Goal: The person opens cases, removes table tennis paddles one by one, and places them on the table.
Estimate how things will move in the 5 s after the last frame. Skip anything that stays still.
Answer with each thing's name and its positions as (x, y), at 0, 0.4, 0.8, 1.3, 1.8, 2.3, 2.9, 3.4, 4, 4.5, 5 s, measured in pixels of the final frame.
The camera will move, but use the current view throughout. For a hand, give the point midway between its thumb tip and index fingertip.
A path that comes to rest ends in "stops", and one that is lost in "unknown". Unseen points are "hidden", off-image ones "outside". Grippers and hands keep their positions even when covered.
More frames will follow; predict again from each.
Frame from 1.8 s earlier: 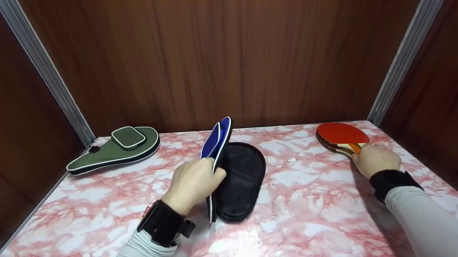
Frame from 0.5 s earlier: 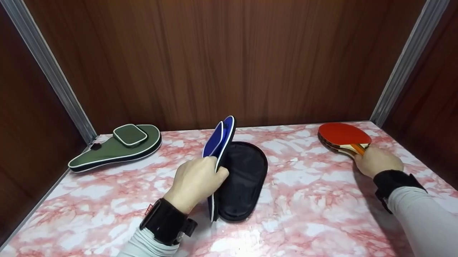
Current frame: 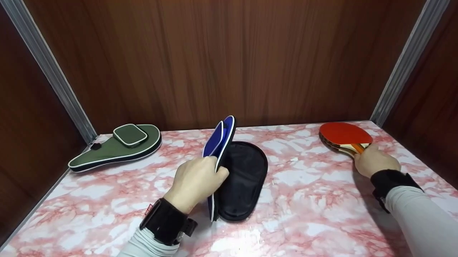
blue paddle case: (230, 171) (231, 171) (231, 171) (233, 170) (236, 177) (237, 177) (219, 157) (201, 148) (196, 148) stops
left hand: (220, 171) (220, 171) (220, 171) (243, 176) (253, 187) (260, 200) (233, 174) (219, 161) (217, 160) (172, 129) (137, 147)
right hand: (370, 154) (369, 154) (368, 155) (332, 134) (292, 139) (290, 146) (284, 151) unknown

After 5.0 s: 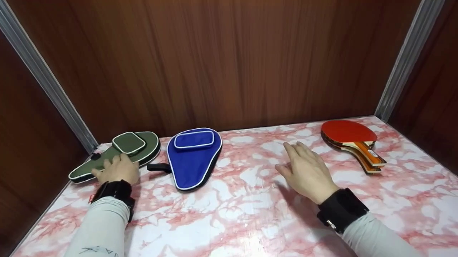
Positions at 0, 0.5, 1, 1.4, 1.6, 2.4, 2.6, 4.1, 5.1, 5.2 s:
green paddle case: (122, 156) (122, 156) (121, 158) (118, 167) (114, 177) (129, 221) (144, 226) (248, 197) (266, 195) (272, 198)
left hand: (134, 155) (131, 161) (134, 164) (135, 172) (138, 181) (164, 224) (181, 233) (271, 197) (257, 212) (260, 214)
right hand: (284, 152) (284, 153) (284, 154) (277, 160) (277, 162) unknown

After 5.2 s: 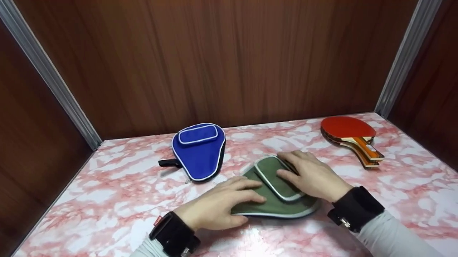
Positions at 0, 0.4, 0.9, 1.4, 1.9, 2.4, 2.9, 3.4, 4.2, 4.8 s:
green paddle case: (270, 190) (280, 185) (262, 192) (254, 199) (254, 200) (255, 200) (255, 201) (255, 201) (257, 190) (257, 188)
left hand: (259, 206) (246, 183) (255, 172) (254, 183) (253, 182) unknown
right hand: (280, 161) (290, 158) (279, 166) (276, 161) (280, 169) (289, 170) (299, 176) (308, 187) (309, 174) (308, 177)

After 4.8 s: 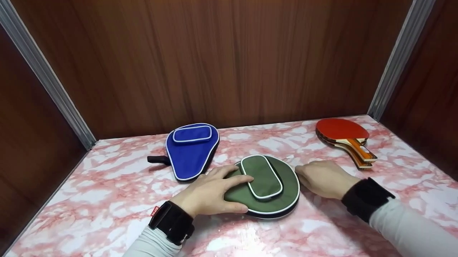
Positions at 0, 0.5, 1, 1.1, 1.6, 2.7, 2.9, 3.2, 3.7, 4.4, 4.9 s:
green paddle case: (254, 188) (254, 188) (254, 185) (254, 183) (253, 178) (253, 177) (252, 175) stops
right hand: (304, 177) (309, 189) (309, 188) (308, 183) (304, 172) (296, 195) (297, 183) (294, 168) (293, 169) (286, 186) (278, 200)

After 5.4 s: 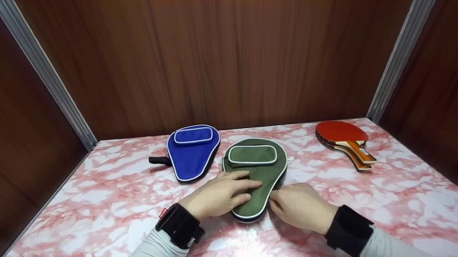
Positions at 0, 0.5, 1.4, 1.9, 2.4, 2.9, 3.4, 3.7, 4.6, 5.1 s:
left hand: (258, 187) (264, 186) (264, 184) (264, 184) (263, 184) (263, 184) (259, 183) (272, 183) (269, 172) (260, 173)
right hand: (279, 202) (288, 190) (286, 217) (274, 222) (260, 221) (253, 218) (277, 200) (290, 180) (288, 169) (283, 172)

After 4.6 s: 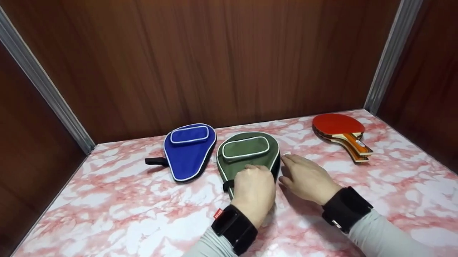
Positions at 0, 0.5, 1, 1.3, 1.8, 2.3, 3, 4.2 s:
green paddle case: (248, 168) (246, 164) (243, 164) (237, 166) (232, 167) stops
left hand: (264, 168) (255, 170) (240, 172) (230, 174) (224, 179) stops
right hand: (284, 164) (279, 167) (279, 171) (278, 173) (278, 174) (261, 173) (256, 181) (280, 168)

